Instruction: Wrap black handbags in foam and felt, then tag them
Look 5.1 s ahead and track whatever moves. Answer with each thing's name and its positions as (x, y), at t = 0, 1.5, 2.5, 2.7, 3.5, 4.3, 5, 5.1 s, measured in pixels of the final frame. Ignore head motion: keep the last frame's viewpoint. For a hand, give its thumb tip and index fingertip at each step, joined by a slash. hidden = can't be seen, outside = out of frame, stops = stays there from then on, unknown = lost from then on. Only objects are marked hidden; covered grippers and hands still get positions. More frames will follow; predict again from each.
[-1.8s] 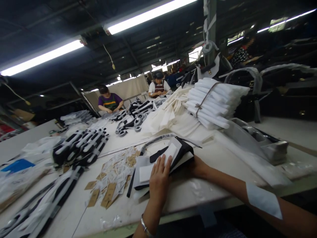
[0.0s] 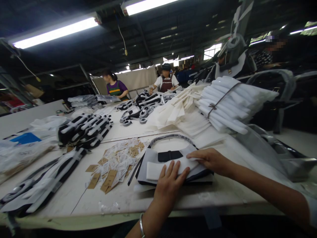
translucent foam strip: (203, 185) (203, 182) (209, 209) (209, 212) (211, 198) (213, 199) (205, 213) (205, 214)
left hand: (180, 177)/(189, 169) (191, 182)/(196, 173) (184, 182)/(199, 175) (184, 183)/(199, 176) (184, 184)/(198, 175) (193, 189)/(198, 185) (191, 190)/(199, 188) (191, 190)/(199, 188)
right hand: (197, 159)/(186, 158) (183, 158)/(181, 154) (220, 222)/(204, 214) (228, 236)/(210, 227) (225, 201)/(209, 199) (223, 204)/(210, 199) outside/(205, 235) outside/(204, 229)

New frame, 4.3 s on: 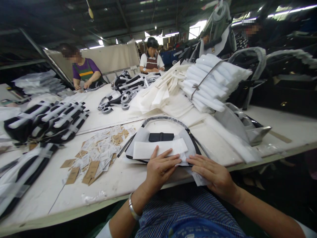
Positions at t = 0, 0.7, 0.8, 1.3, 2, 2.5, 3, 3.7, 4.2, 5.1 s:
translucent foam strip: (193, 171) (187, 183) (187, 184) (181, 157) (183, 155) (182, 148) (182, 147) (182, 148) (183, 147) (182, 153)
piece of clear tape: hidden hidden hidden hidden hidden hidden hidden (281, 127) (273, 146) (180, 149)
right hand: (202, 172)/(191, 171) (201, 206)/(186, 200) (199, 200)/(185, 196) (180, 147)/(176, 148) (178, 142)/(178, 139) (195, 135)/(194, 133) (248, 115)/(250, 122) (289, 120)/(282, 125) (278, 147)/(276, 147) (179, 151)/(181, 146)

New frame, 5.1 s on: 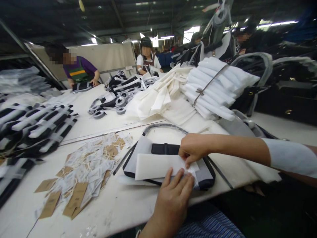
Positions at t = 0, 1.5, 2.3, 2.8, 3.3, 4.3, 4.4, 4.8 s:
black handbag with white padding: (167, 163) (168, 163) (168, 165) (176, 154) (181, 151) stops
translucent foam strip: (192, 172) (190, 165) (194, 173) (198, 149) (198, 148) (200, 148) (200, 148) (199, 152)
piece of clear tape: (189, 167) (191, 162) (193, 169) (198, 148) (197, 146) (199, 146) (199, 146) (198, 150)
left hand: (187, 190)/(195, 179) (190, 199)/(195, 180) (182, 197)/(192, 179) (161, 183)/(168, 165) (161, 163)/(171, 162) (153, 182)/(152, 171) (153, 182)/(153, 174) (151, 188)/(154, 185)
right hand: (188, 168)/(189, 162) (181, 151)/(176, 141) (192, 164)/(184, 153) (214, 163)/(199, 160) (213, 162)/(200, 158) (170, 171)/(160, 153) (170, 169)/(160, 151) (164, 175)/(154, 164)

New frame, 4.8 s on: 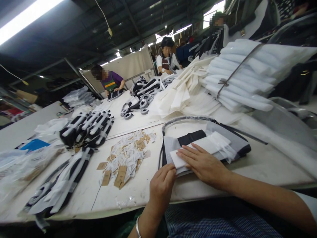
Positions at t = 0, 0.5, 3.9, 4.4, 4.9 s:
black handbag with white padding: (202, 147) (203, 147) (183, 135) (179, 138) (180, 137)
translucent foam strip: (223, 145) (224, 146) (190, 121) (189, 119) (190, 122)
translucent foam strip: hidden hidden hidden (241, 158) (226, 187)
left hand: (175, 174)/(178, 172) (190, 174)/(190, 155) (166, 166)/(164, 152) (167, 163)/(162, 152) (167, 163)/(162, 151)

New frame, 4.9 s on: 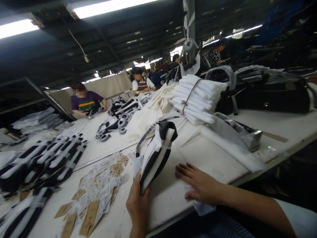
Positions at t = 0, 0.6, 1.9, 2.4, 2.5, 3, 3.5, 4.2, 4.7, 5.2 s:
black handbag with white padding: (156, 153) (154, 144) (176, 172) (180, 171) (180, 170) (183, 168) (185, 167) (185, 170) (184, 169) (185, 165)
translucent foam strip: (162, 138) (163, 130) hidden (204, 169) (204, 169) (200, 159) (201, 163) (201, 164) (200, 163) (201, 160)
translucent foam strip: (197, 195) (169, 176) (157, 162) (156, 156) (155, 153) (157, 175) (162, 188) (166, 204) (173, 220) (175, 236)
left hand: (144, 184)/(138, 172) (140, 175)/(137, 161) (167, 193)/(171, 181) (170, 196)/(174, 184) (169, 196)/(173, 184) (168, 198)/(174, 183) (167, 200)/(167, 185) (169, 199)/(163, 187) (169, 200)/(170, 188) (166, 202)/(170, 188)
right hand: (186, 197)/(176, 173) (174, 186)/(167, 169) (154, 149)/(156, 147) (148, 141)/(149, 142) (146, 138)/(147, 137) (153, 168)/(153, 167) (166, 193)/(162, 196) (175, 203)/(168, 209) (189, 227)/(176, 228) outside

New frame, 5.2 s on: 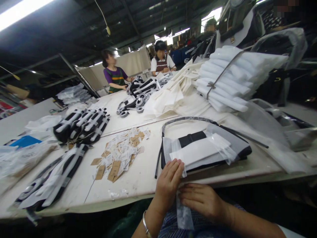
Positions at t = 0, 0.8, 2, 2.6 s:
translucent foam strip: (183, 202) (194, 202) hidden (180, 161)
right hand: (187, 206)/(181, 205) (202, 200)/(191, 199) unknown

